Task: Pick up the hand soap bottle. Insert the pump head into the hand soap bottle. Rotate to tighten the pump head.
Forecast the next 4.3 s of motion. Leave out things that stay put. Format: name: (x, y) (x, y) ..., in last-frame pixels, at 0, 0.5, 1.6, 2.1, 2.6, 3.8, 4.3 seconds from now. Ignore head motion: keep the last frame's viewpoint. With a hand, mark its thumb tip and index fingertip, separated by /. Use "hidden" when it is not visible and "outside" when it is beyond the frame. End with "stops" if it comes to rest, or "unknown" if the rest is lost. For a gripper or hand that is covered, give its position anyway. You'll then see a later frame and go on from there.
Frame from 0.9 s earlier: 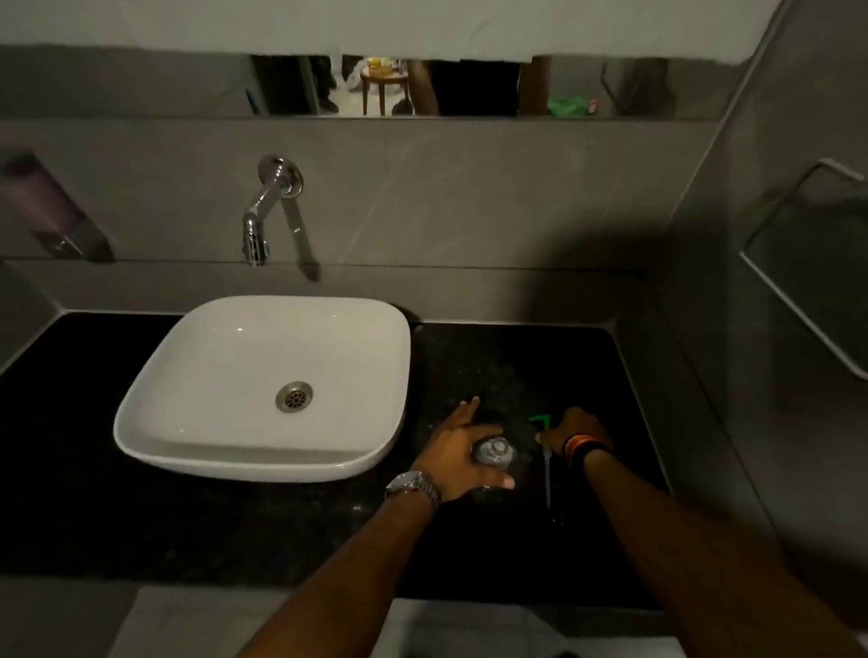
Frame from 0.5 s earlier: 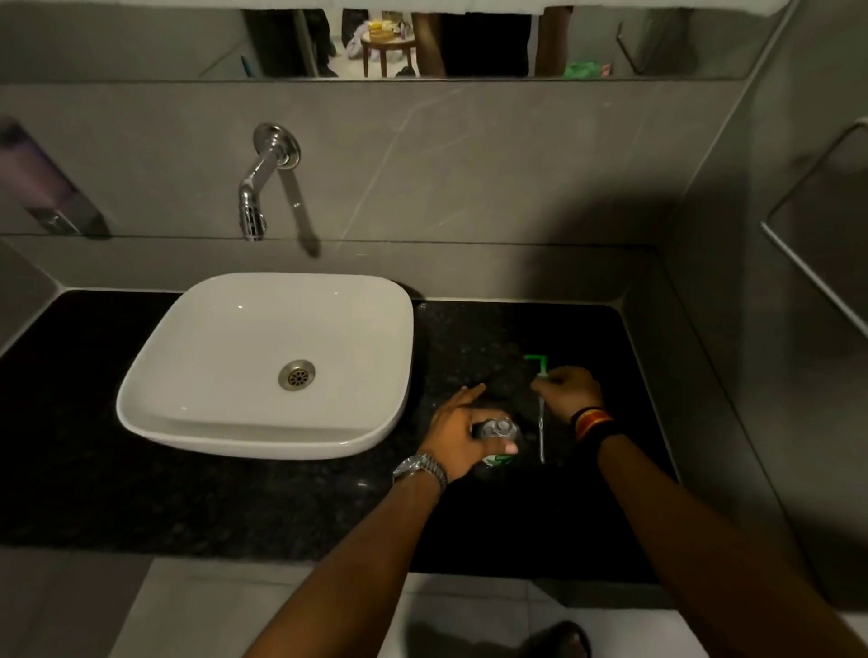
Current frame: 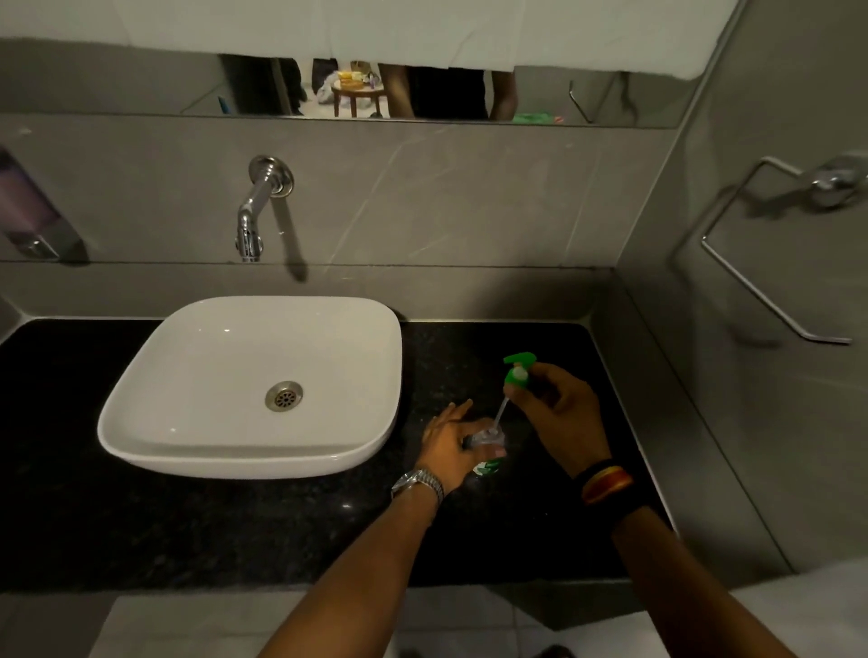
green pump head with tube: (517, 376) (492, 418) (493, 418) (496, 425) (493, 419) (498, 421) (495, 426)
right hand: (509, 387)/(513, 369) (487, 436)/(498, 420) (490, 435)/(498, 428) (485, 435)/(508, 429) (483, 433)/(498, 421) (483, 437)/(495, 421) (504, 434)/(509, 435)

